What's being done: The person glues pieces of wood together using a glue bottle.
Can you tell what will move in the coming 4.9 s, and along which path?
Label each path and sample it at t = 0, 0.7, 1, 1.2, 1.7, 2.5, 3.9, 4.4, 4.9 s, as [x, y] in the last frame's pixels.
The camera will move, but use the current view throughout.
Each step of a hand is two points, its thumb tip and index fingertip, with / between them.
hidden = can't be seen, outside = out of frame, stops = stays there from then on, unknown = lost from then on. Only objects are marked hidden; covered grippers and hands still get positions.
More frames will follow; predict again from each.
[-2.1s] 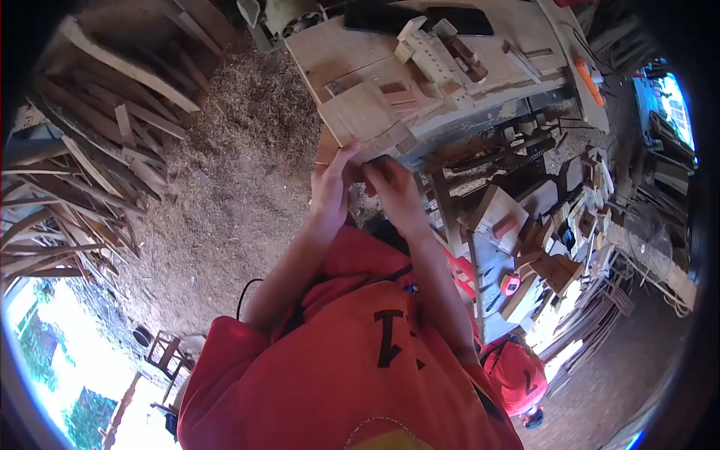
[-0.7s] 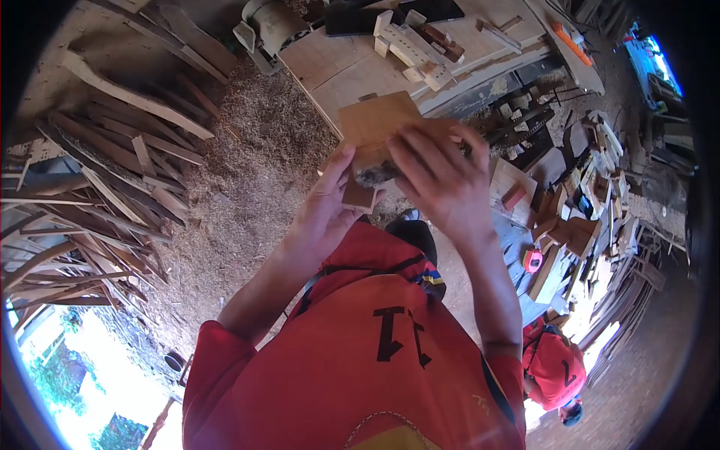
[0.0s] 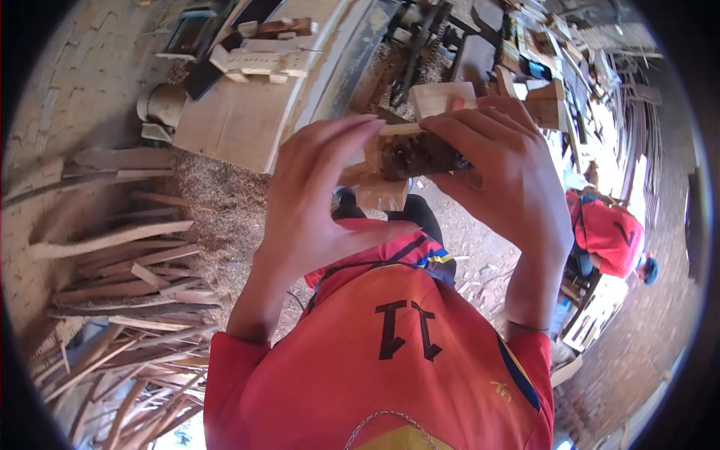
wooden block assembly with bark edge: [403, 155] [525, 185] [547, 190] [560, 191] [563, 191] [551, 185] [511, 193] [512, 190] [529, 199]
left hand: [401, 218]/[376, 120] [488, 200]/[518, 160] [524, 207]/[544, 169] [540, 208]/[560, 172] [545, 209]/[565, 171] [522, 203]/[540, 158] [495, 221]/[521, 178] [503, 224]/[520, 171] [517, 217]/[539, 183]
right hand: [447, 175]/[432, 122] [541, 219]/[560, 189] [558, 210]/[572, 197] [568, 208]/[581, 198] [569, 206]/[579, 199] [573, 208]/[599, 183] [533, 217]/[536, 202] [529, 211]/[539, 200] [545, 221]/[552, 207]

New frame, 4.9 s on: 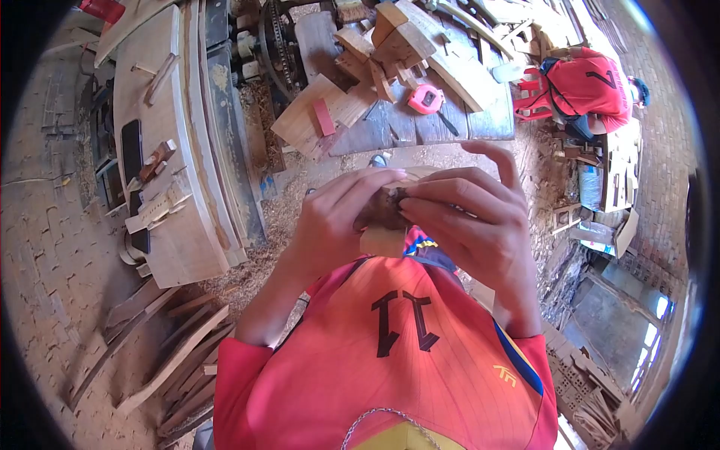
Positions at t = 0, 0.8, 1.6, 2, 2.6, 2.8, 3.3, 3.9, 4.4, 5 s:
wooden block assembly with bark edge: [388, 208] [443, 182] [511, 143] [534, 119] [557, 121] stops
white plastic glue bottle: [509, 72] [509, 72] [512, 73] [556, 74] [602, 107] [603, 108] [609, 111] [617, 118] stops
left hand: [400, 221]/[399, 173] [440, 202]/[442, 153] [504, 159]/[493, 117] [524, 138]/[518, 94] [552, 140]/[541, 97] [552, 140]/[543, 97] [557, 134]/[551, 96] stops
right hand: [417, 225]/[411, 210] [466, 203]/[464, 166] [502, 77]/[519, 70] [541, 83]/[554, 65] [593, 124]/[602, 93] [595, 125]/[604, 94] [604, 126]/[612, 101] [619, 136]/[619, 112] [620, 136]/[626, 113] [624, 138]/[627, 114]

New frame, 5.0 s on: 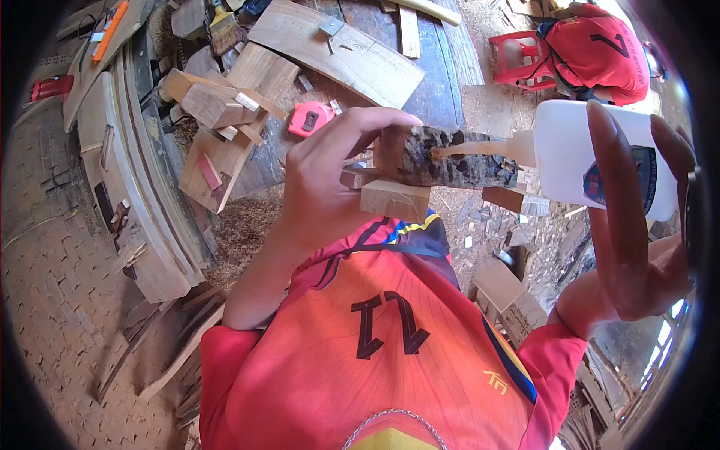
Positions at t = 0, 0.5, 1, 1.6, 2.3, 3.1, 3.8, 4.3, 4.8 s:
wooden block assembly with bark edge: [443, 160] [443, 158] [446, 155] [450, 159] [443, 151] [442, 137] [413, 154] [413, 150] [430, 180]
white plastic glue bottle: [596, 155] [594, 155] [589, 141] [577, 112] [576, 125] hidden [505, 47] [439, 73] [439, 73]
left hand: [426, 188]/[409, 120] [424, 180]/[409, 118] [425, 183]/[408, 115] [428, 182]/[415, 123] [414, 174]/[407, 111] [414, 165]/[393, 95] [387, 183]/[362, 120] [392, 186]/[363, 119] [386, 179]/[400, 141]
right hand: [619, 171]/[625, 131] [627, 174]/[622, 127] [627, 168]/[598, 102] [630, 152]/[576, 71] [611, 166]/[575, 80] unknown

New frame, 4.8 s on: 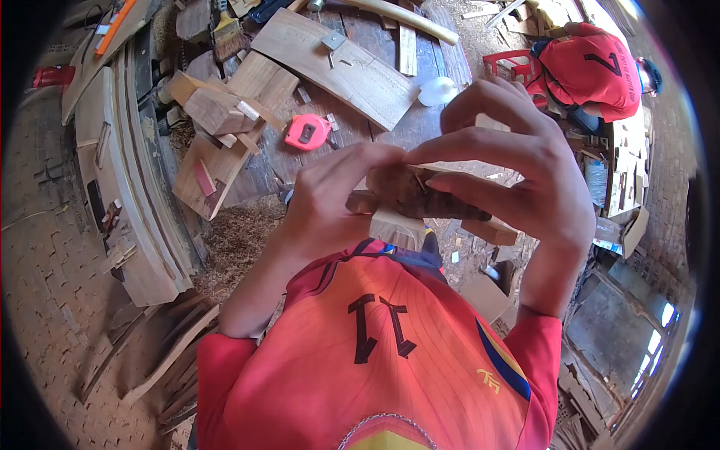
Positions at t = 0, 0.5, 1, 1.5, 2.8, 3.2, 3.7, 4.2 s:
wooden block assembly with bark edge: [425, 196] [410, 192] [401, 185] [400, 182] [394, 175] [366, 166] [379, 189] [322, 230]
white plastic glue bottle: [436, 92] [436, 92] [436, 92] [436, 92] [447, 89] [488, 94] [590, 246] [483, 341]
left hand: [381, 193]/[398, 158] [377, 195]/[392, 156] [398, 201]/[397, 148] [399, 202]/[396, 146] [366, 200]/[354, 145] [346, 193]/[327, 133] [333, 213]/[323, 129] [298, 249]/[273, 160]
right hand: [449, 185]/[431, 152] [444, 180]/[432, 160] [438, 212]/[437, 176] [435, 209]/[432, 174] [431, 110]/[463, 83] [471, 124]/[480, 85] [546, 269]/[589, 160] [502, 296]/[613, 215]

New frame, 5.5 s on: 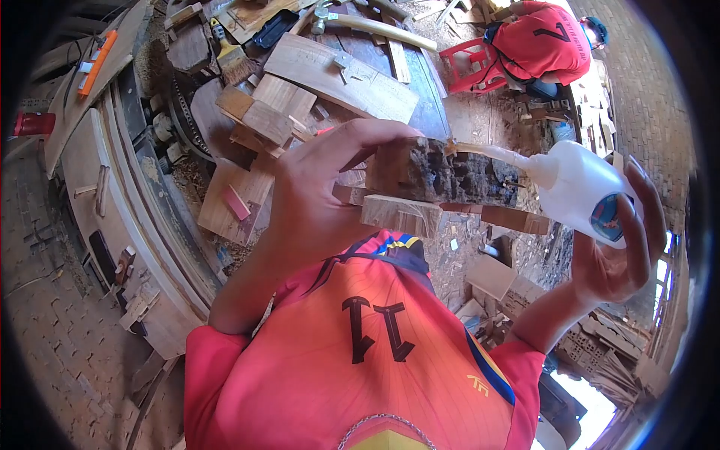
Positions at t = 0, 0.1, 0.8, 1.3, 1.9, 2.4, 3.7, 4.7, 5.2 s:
wooden block assembly with bark edge: [441, 177] [440, 177] [438, 183] [424, 185] [410, 180] [408, 175] [461, 151] [474, 121] [480, 119]
white plastic glue bottle: [579, 189] [578, 189] [588, 197] [595, 173] [584, 141] [595, 162] [556, 174] [432, 81] [431, 79]
left hand: [422, 198]/[406, 133] [421, 189]/[407, 135] [424, 207]/[410, 141] [399, 196]/[396, 145] [385, 194]/[383, 144] [359, 180]/[380, 136] [432, 195]/[436, 131] [438, 146]/[448, 111] [446, 145]/[459, 102]
right hand: [576, 195]/[622, 183] [579, 201]/[619, 184] [599, 212]/[615, 190] [617, 194]/[610, 162] [626, 157]/[590, 110] [633, 176]/[616, 135] [534, 186]/[574, 144] [422, 89]/[439, 74] [417, 92]/[439, 69]

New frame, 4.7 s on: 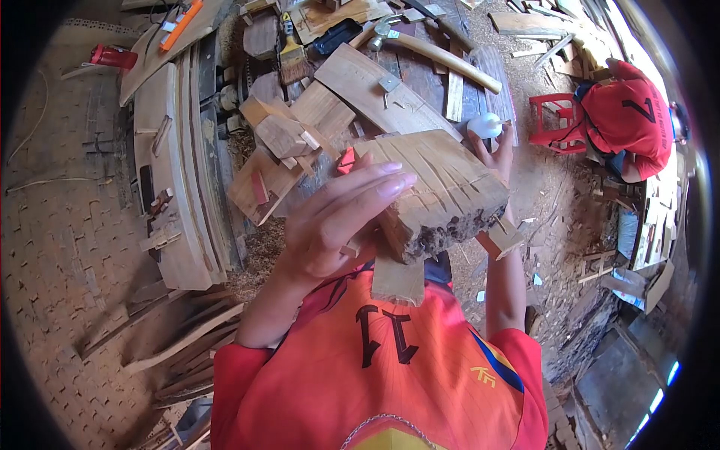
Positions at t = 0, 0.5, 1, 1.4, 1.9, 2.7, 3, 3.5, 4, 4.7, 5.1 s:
wooden block assembly with bark edge: [433, 193] [447, 192] [435, 194] [435, 213] [376, 219] [236, 252] [219, 259] [196, 276] [199, 290] [140, 280] [104, 264]
left hand: [377, 211]/[397, 176] [406, 209]/[403, 170] [402, 225]/[386, 172] [407, 236]/[404, 188] [371, 252]/[341, 192] [212, 251]/[213, 249] [197, 252]/[209, 256] [206, 293]/[183, 247] [210, 310]/[189, 258] [159, 305]/[126, 265] [119, 291]/[99, 255]
right hand: [470, 133]/[496, 120] [464, 134]/[496, 115] [503, 186]/[548, 149] [465, 258]/[474, 205] [422, 242]/[395, 195] [262, 268]/[227, 242] [240, 272]/[210, 249] [211, 287]/[189, 272] [207, 299]/[190, 290] [159, 259]/[129, 249] [148, 242]/[138, 230]

